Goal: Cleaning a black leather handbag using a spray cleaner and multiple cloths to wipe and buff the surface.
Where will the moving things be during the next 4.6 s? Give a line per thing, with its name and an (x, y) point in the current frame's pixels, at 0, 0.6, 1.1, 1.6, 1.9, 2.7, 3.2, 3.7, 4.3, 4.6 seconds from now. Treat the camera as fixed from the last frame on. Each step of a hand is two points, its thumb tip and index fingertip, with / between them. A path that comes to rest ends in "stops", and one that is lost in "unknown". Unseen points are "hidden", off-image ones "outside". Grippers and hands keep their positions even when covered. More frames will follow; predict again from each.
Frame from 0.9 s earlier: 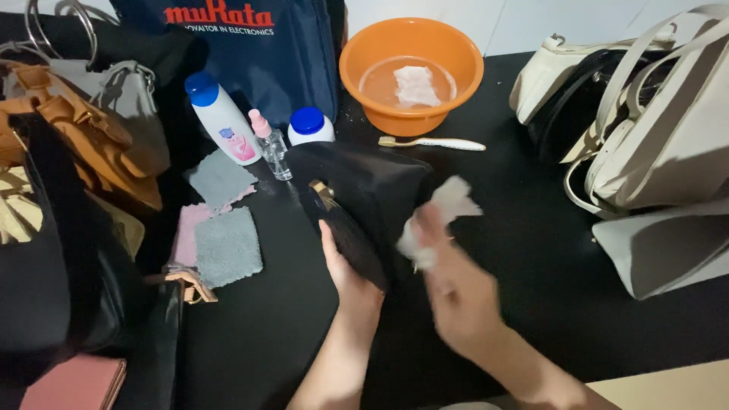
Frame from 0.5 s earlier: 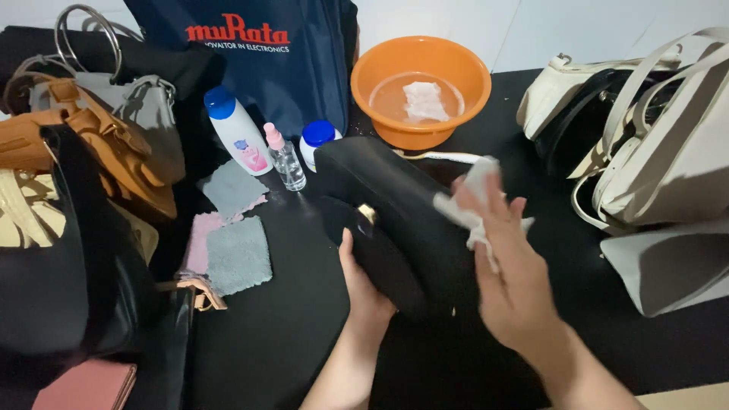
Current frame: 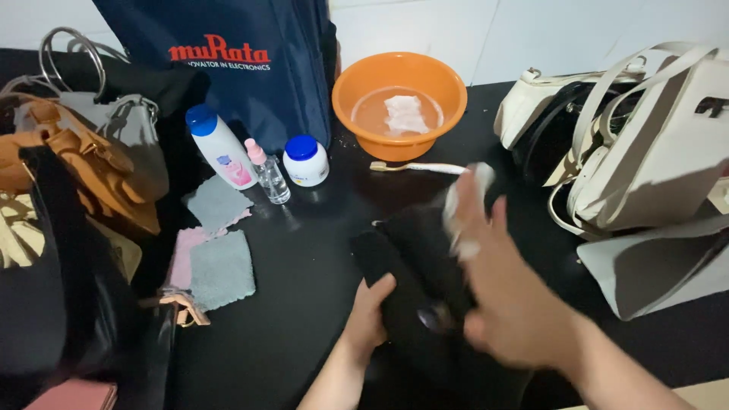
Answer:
small black leather handbag: (424, 290) (423, 295) (412, 265) (411, 282) (422, 270) (428, 275) (434, 275) (455, 255) (425, 242) (420, 257)
white cleaning wipe: (465, 207) (496, 223) (517, 296) (492, 216) (487, 218) (471, 254) (480, 244) (548, 188) (550, 178) (473, 192)
left hand: (388, 275)/(397, 261) (393, 285)/(399, 264) (368, 275)/(366, 246) (423, 311)/(394, 262) (420, 295)/(391, 258) (423, 309)/(406, 265) (423, 307)/(409, 269) (430, 300)/(397, 259) (421, 284)/(374, 246) (420, 285)/(377, 249)
right hand: (467, 328)/(460, 199) (486, 352)/(470, 211) (535, 312)/(521, 312) (438, 280)/(441, 216) (442, 308)/(436, 244) (471, 237)/(488, 184) (452, 261)/(473, 216) (573, 142)/(511, 164) (587, 144)/(543, 181) (473, 196)/(488, 135)

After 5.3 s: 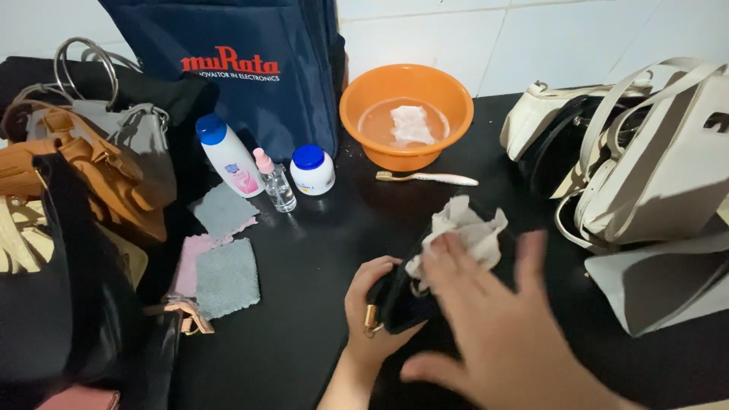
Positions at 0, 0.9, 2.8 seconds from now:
small black leather handbag: (410, 294) (410, 292) (378, 279)
white cleaning wipe: (461, 233) (468, 236) (446, 198)
left hand: (425, 313)/(391, 270) (427, 312)/(393, 270) (414, 274)/(388, 249)
right hand: (401, 364)/(434, 251) (437, 313)/(432, 259) unknown

